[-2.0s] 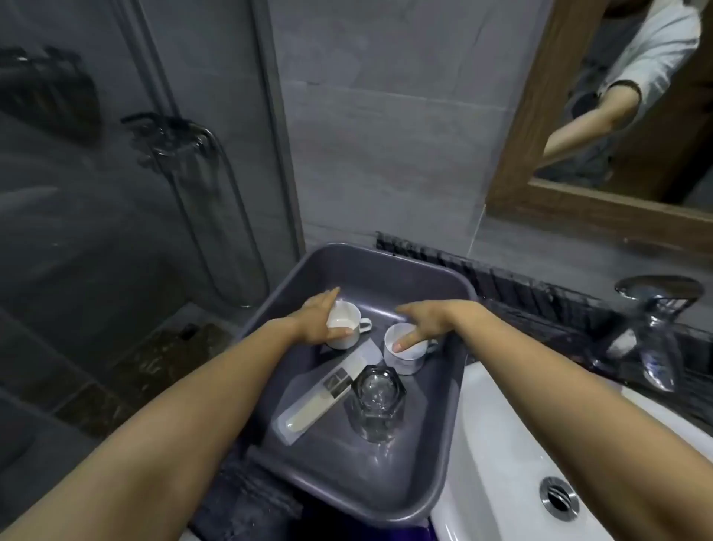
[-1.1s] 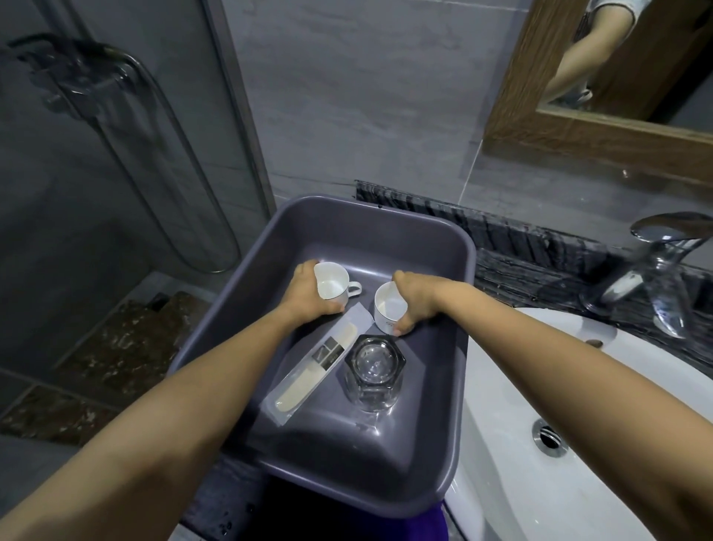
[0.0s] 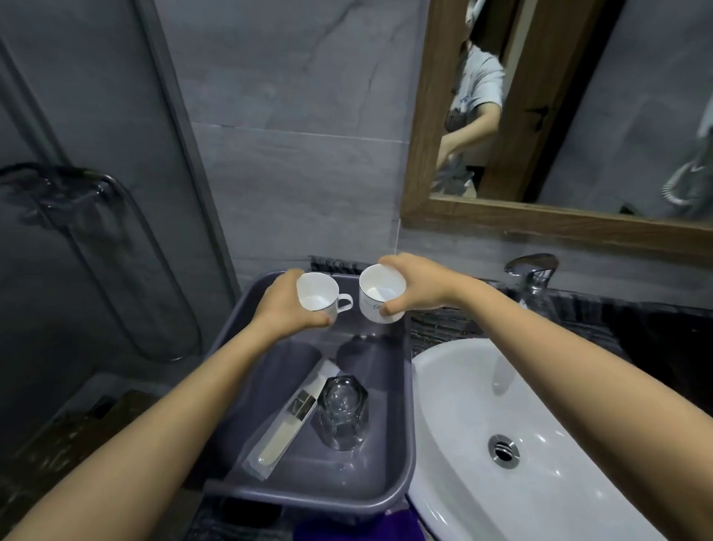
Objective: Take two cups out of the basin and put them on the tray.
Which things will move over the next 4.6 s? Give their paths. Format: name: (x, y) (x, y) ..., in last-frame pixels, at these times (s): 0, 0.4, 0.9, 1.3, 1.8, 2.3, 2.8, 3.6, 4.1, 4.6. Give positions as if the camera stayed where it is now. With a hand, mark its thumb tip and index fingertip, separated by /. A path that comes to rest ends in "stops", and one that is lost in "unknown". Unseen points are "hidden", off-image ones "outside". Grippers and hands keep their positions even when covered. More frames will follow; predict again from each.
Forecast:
white cup: (319, 298) (403, 315) (600, 367) (696, 380) outside (712, 381) outside outside stops
white cup: (382, 293) (488, 335) outside outside outside outside outside outside outside outside
left hand: (337, 319)/(314, 288) (430, 333)/(405, 305) (649, 400)/(611, 354) outside/(700, 359) outside outside outside outside outside outside/(710, 332)
right hand: (381, 311)/(385, 283) (487, 356)/(488, 316) outside outside outside outside outside outside outside outside

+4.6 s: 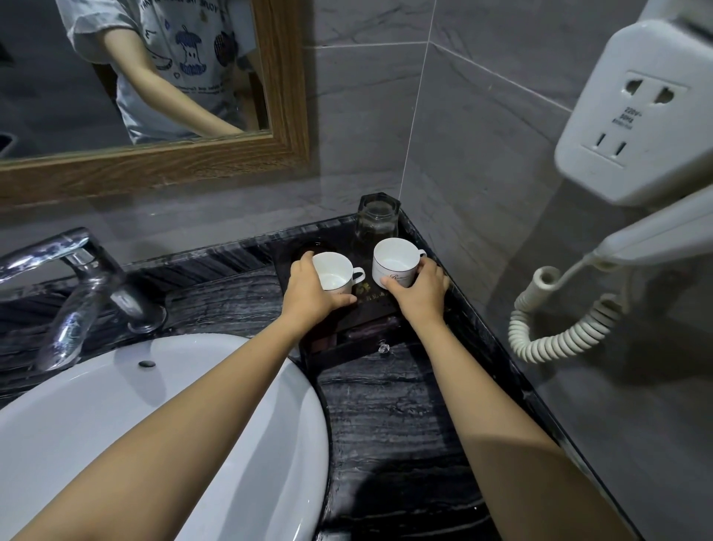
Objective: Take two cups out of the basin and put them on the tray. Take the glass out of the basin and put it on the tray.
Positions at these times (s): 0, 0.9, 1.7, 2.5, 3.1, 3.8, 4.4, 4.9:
white cup: (396, 263) (384, 272) stops
clear faceted glass: outside outside outside outside outside outside outside (275, 236)
wrapped comb packet: outside outside outside outside outside outside outside (185, 261)
left hand: (356, 297)/(312, 252) (258, 355)/(235, 329) outside outside outside outside outside (150, 297)/(156, 286)
right hand: (384, 278)/(418, 261) (335, 352)/(371, 320) outside outside outside outside outside (253, 240)/(283, 173)

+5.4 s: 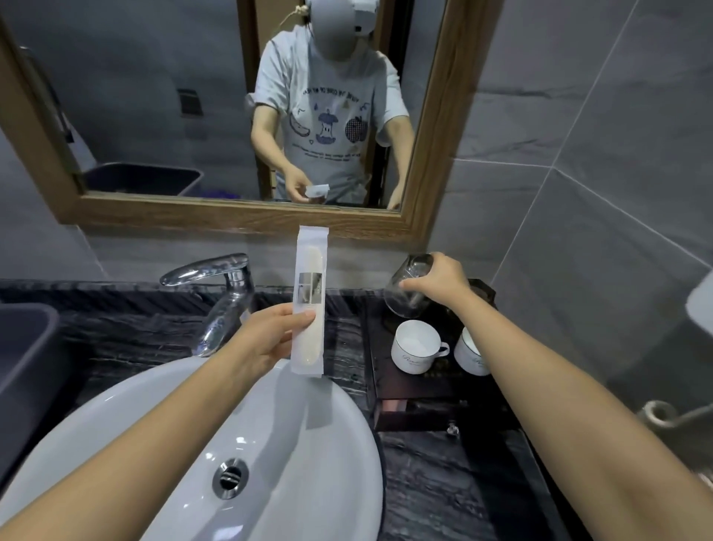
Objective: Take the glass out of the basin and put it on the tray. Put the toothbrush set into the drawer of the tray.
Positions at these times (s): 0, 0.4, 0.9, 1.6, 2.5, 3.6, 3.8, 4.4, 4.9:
clear faceted glass: (408, 287) (406, 300) (405, 302) (403, 297) (408, 295) stops
wrapped comb packet: (310, 301) (322, 311) (330, 321) (327, 334) (351, 337) (387, 434) (391, 440) (457, 509) (473, 515)
dark tray drawer: (446, 417) (446, 417) (446, 417) (446, 417) (446, 417) (453, 414) (449, 417) (467, 444) (478, 465)
left hand: (314, 315)/(317, 310) (325, 326)/(327, 321) (334, 337)/(333, 332) (332, 348)/(332, 342) (365, 347)/(364, 342) (383, 430)/(391, 421) (378, 430)/(389, 421) (432, 466)/(439, 452) (436, 464)/(442, 451)
right hand: (398, 283)/(426, 262) (398, 300)/(423, 286) (394, 306)/(414, 290) (389, 301)/(417, 281) (374, 291)/(383, 300) (448, 422)/(451, 402) (450, 419)/(453, 413) (471, 465)/(471, 454) (489, 506)/(486, 494)

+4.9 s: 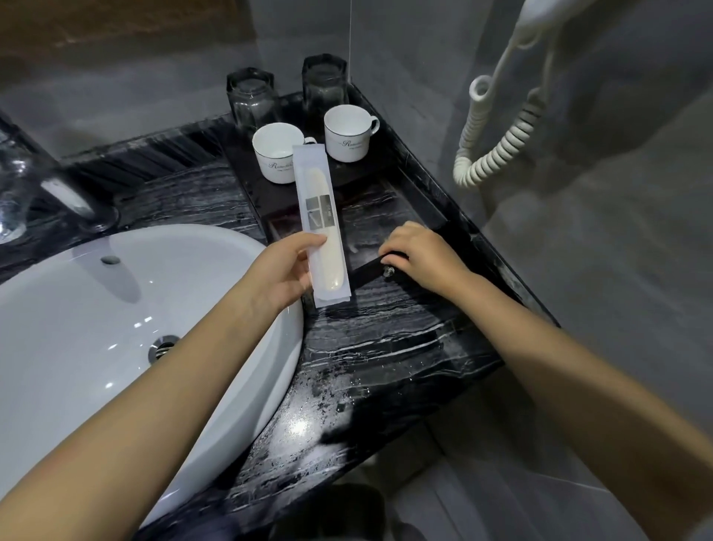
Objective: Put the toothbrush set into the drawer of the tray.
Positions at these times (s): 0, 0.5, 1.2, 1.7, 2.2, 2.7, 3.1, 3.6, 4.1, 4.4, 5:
wrapped comb packet: (322, 224) (331, 200) (320, 176) (335, 210) (321, 213) (324, 212) (293, 193) (293, 193) (293, 193) (293, 193) (336, 225)
wrapped toothbrush packet: hidden hidden (285, 222) (233, 210) (228, 213) (233, 213) (227, 212) (228, 219) (225, 220) (224, 218) (234, 220)
wrapped comb packet: hidden hidden (321, 252) (321, 252) (321, 252) (321, 252) (317, 252) (309, 251) (288, 245) (317, 245) (317, 245)
left hand: (326, 241)/(330, 230) (341, 238)/(345, 230) (281, 225)/(286, 222) (234, 217)/(238, 213) (233, 222)/(238, 216) (239, 222)/(243, 217) (233, 221)/(238, 216) (232, 226)/(239, 221) (230, 228)/(235, 223) (229, 228)/(234, 223) (239, 230)/(244, 224)
right hand: (382, 256)/(379, 250) (347, 230)/(348, 231) (364, 207)/(365, 209) (365, 228)/(379, 221) (372, 231)/(369, 235) (372, 229)/(368, 228) (324, 248)/(331, 243) (310, 252)/(328, 229) (302, 254)/(315, 228) (328, 230)/(340, 218) (365, 237)/(361, 227)

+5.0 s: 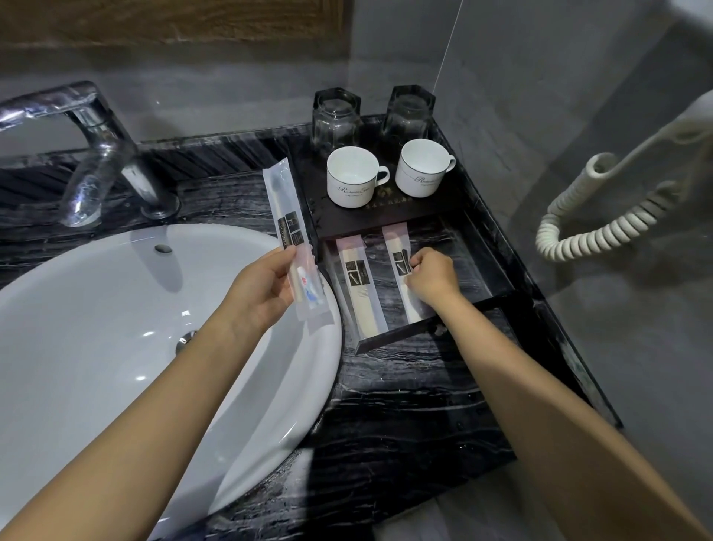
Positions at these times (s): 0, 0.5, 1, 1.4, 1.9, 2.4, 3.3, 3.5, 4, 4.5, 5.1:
wrapped toothbrush packet: (295, 240) (305, 240) (372, 235) (419, 234) (471, 269) (460, 266) (450, 261) (447, 258) (445, 253) (451, 257) (451, 257)
left hand: (298, 250)/(305, 246) (308, 249)/(314, 246) (364, 244)/(370, 243) (410, 247)/(412, 245) (371, 231)/(368, 211) (367, 250)/(358, 216) (364, 251)/(359, 214) (363, 253)/(359, 214) (362, 254)/(359, 214) (363, 253)/(359, 213) (359, 254)/(351, 216)
right hand: (416, 276)/(414, 263) (422, 274)/(412, 266) (388, 257)/(388, 265) (418, 256)/(416, 263) (464, 284)/(475, 292) (457, 273)/(466, 277) (459, 276)/(455, 273) (455, 268)/(464, 251) (450, 285)/(456, 259) (450, 275)/(456, 257) (437, 328)/(454, 318)

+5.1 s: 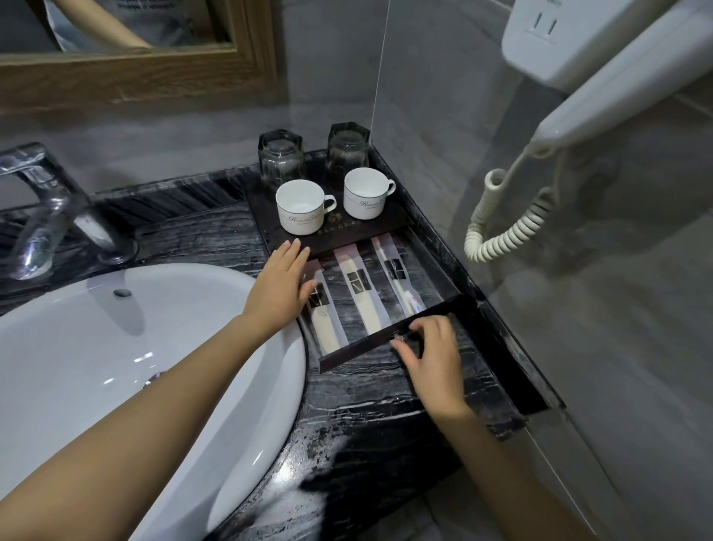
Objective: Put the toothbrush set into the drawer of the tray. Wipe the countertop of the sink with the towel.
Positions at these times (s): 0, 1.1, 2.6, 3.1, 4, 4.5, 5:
dark tray drawer: (379, 298) (359, 261) (345, 267) stops
purple towel: hidden hidden outside outside outside outside (309, 500)
left hand: (314, 277)/(304, 243) (315, 274)/(303, 244) (105, 499)/(97, 438) outside outside outside (263, 487)/(275, 466)
right hand: (394, 338)/(409, 327) (360, 276)/(365, 270) (180, 453)/(231, 379) outside outside outside (327, 483)/(317, 450)

